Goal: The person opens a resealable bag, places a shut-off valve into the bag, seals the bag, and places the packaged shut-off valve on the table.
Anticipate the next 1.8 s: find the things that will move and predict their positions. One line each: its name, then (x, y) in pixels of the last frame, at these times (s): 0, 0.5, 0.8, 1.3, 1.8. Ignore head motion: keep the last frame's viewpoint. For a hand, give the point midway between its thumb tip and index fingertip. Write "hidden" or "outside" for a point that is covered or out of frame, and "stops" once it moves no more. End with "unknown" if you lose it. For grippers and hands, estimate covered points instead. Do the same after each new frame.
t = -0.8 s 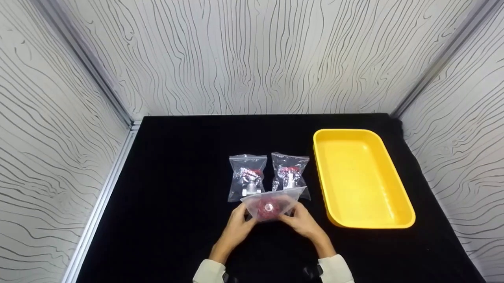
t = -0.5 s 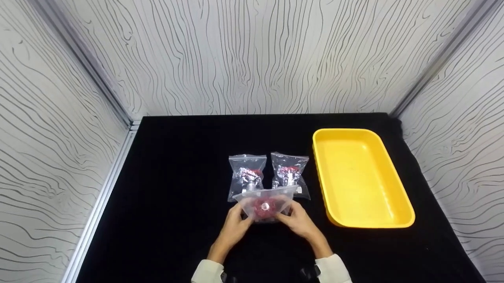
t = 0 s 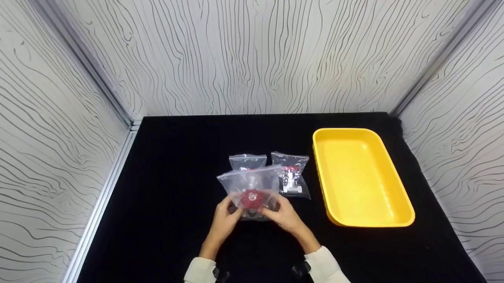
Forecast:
large clear bag with red-handled valve: (251, 193) (232, 180) (219, 174) (212, 169) (210, 173)
left hand: (252, 206) (232, 197) (220, 192) (211, 187) (208, 187)
right hand: (265, 208) (246, 200) (238, 196) (230, 192) (227, 193)

